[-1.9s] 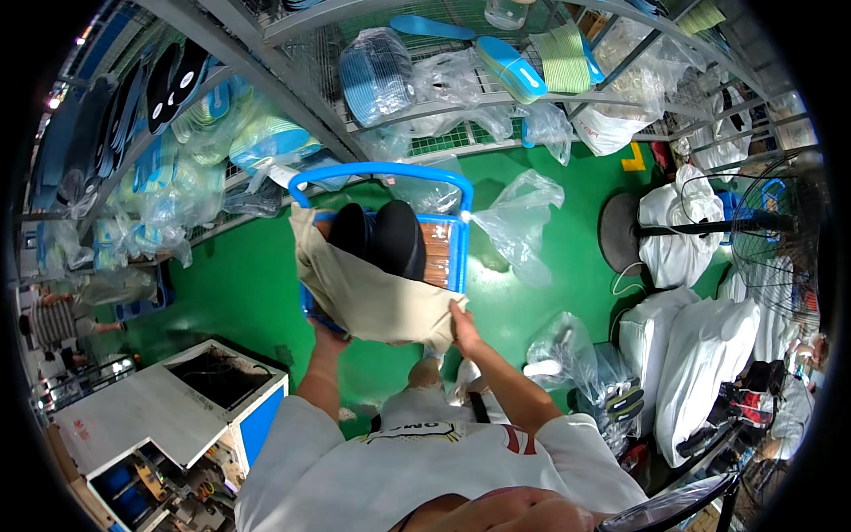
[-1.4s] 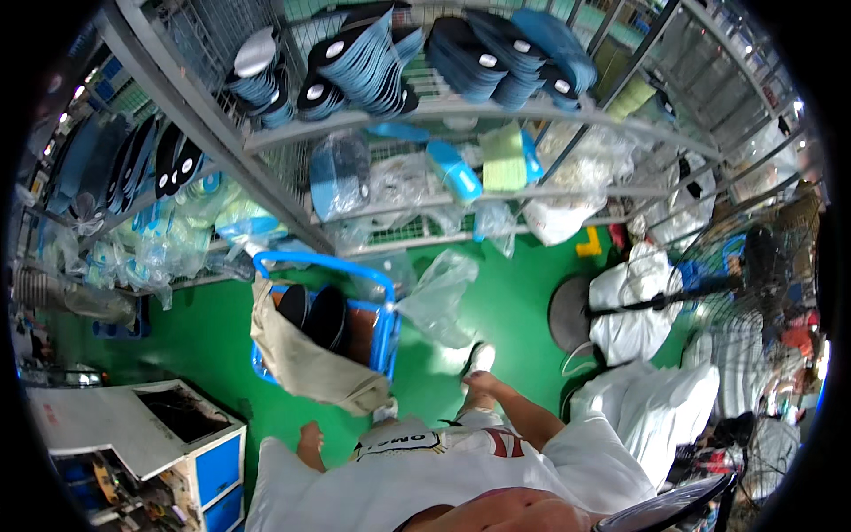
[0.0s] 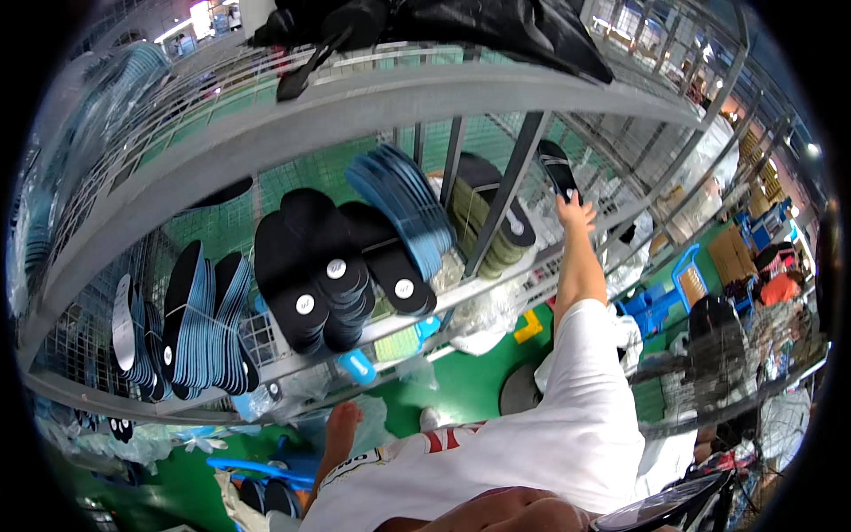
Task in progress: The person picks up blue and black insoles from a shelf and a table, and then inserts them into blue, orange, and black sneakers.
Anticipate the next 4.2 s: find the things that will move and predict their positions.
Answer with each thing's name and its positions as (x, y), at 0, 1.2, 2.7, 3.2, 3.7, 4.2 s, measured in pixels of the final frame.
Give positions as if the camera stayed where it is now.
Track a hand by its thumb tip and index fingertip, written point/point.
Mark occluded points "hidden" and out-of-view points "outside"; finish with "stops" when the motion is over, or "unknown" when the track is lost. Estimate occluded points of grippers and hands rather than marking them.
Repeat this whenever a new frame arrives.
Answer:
thin banded bundle of black and blue insoles: (558, 173) (516, 417) (548, 457) (493, 443) (452, 435) (426, 444)
loose black and blue insoles: hidden hidden hidden hidden (456, 471) (442, 460)
left hand: (355, 410)/(356, 409) (519, 447)/(541, 379) (518, 495)/(573, 404) (460, 475)/(511, 422) (438, 439)/(460, 433) (419, 467)/(435, 451)
right hand: (556, 197)/(575, 191) (455, 486)/(487, 452) (564, 482)/(632, 421) (512, 474)/(601, 402) (467, 481)/(478, 472) (468, 462)/(474, 454)

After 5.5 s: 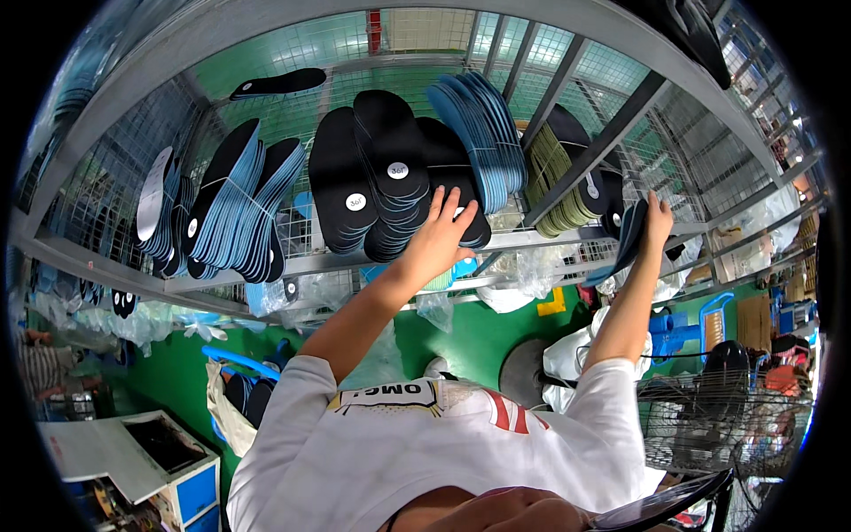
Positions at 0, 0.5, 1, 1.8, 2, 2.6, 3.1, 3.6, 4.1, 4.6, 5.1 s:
loose black and blue insoles: (628, 242) (492, 345) (520, 412) (527, 427) (511, 398) (501, 214) (509, 236) (510, 238) (527, 278) (520, 332) (541, 439)
banded bundle of black and blue insoles: (452, 180) (460, 265) (535, 342) (557, 351) (523, 302) (370, 137) hidden hidden hidden (377, 140) (377, 140)
thick banded bundle of blue and black insoles: (487, 133) (487, 133) (487, 133) (487, 133) (487, 133) (487, 133) (487, 133) (487, 133) (481, 144) (550, 185) (625, 336)
left hand: (472, 253)/(474, 205) (461, 362)/(473, 336) (504, 406)/(532, 297) (506, 420)/(546, 340) (485, 360)/(495, 309) (345, 122)/(348, 130) (397, 164)/(384, 130) (478, 191)/(434, 159) (484, 145)/(450, 144) (506, 277)/(487, 223) (518, 378)/(535, 332)
right hand: (650, 193)/(652, 198) (483, 265)/(475, 261) (527, 375)/(506, 328) (545, 386)/(554, 337) (535, 336)/(537, 305) (475, 162)/(529, 149) (477, 160)/(495, 162) (485, 163)/(502, 157) (488, 221)/(497, 188) (546, 278)/(578, 227) (549, 392)/(644, 321)

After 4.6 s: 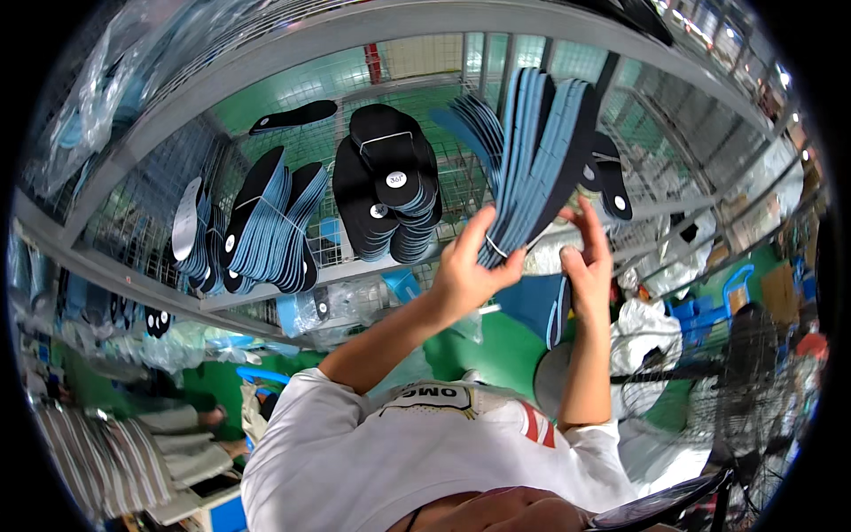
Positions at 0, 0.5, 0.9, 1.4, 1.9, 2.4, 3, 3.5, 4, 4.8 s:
loose black and blue insoles: (539, 306) (567, 393) (562, 341) (539, 229) (551, 359) (556, 411) (546, 423) (646, 308) (599, 405) outside
thick banded bundle of blue and black insoles: (539, 162) (638, 291) (501, 196) (402, 143) (517, 148) (505, 188) (505, 188) (505, 188) (505, 188) hidden
thick banded bundle of blue and black insoles: (473, 136) (473, 136) (479, 134) (483, 132) (587, 212) (574, 267) (578, 288) (485, 190) (500, 163) hidden
left hand: (518, 255)/(494, 208) (541, 346)/(548, 294) (489, 264)/(456, 219) (407, 134)/(379, 129) (508, 167)/(496, 140) (556, 366)/(572, 302) (531, 378)/(554, 327) (481, 199)/(478, 187) (552, 321)/(553, 247) outside
right hand: (553, 250)/(577, 205) (569, 344)/(648, 270) (572, 266)/(591, 234) (485, 175)/(510, 167) (551, 301)/(595, 286) (565, 375)/(631, 322) (560, 372)/(644, 320) (638, 326)/(688, 292) (595, 407)/(645, 407) outside

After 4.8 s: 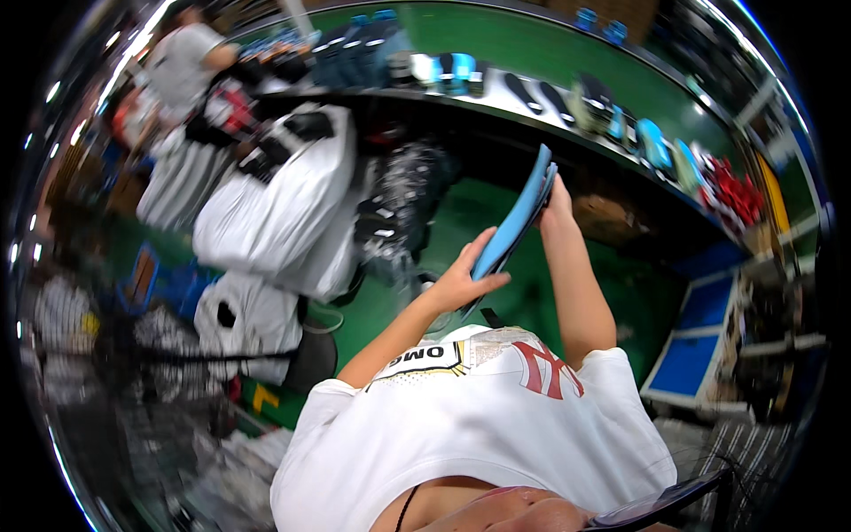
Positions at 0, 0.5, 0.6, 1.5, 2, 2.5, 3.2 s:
loose black and blue insoles: (513, 226) (594, 173) (609, 167) (725, 189) (711, 163) stops
pair of black and blue insoles: hidden hidden hidden (707, 133) (689, 114) (650, 127) (679, 119)
left hand: (498, 280)/(488, 231) (589, 199)/(595, 199) (602, 182)/(606, 185) (701, 169)/(699, 166) (684, 139)/(675, 132) (638, 132)/(626, 126) (715, 156)/(709, 160)
right hand: (552, 166)/(540, 175) (615, 205)/(616, 202) (619, 197)/(623, 194) (718, 203)/(732, 202) (710, 187)/(724, 178) (717, 185)/(719, 175) (736, 189)/(736, 189)

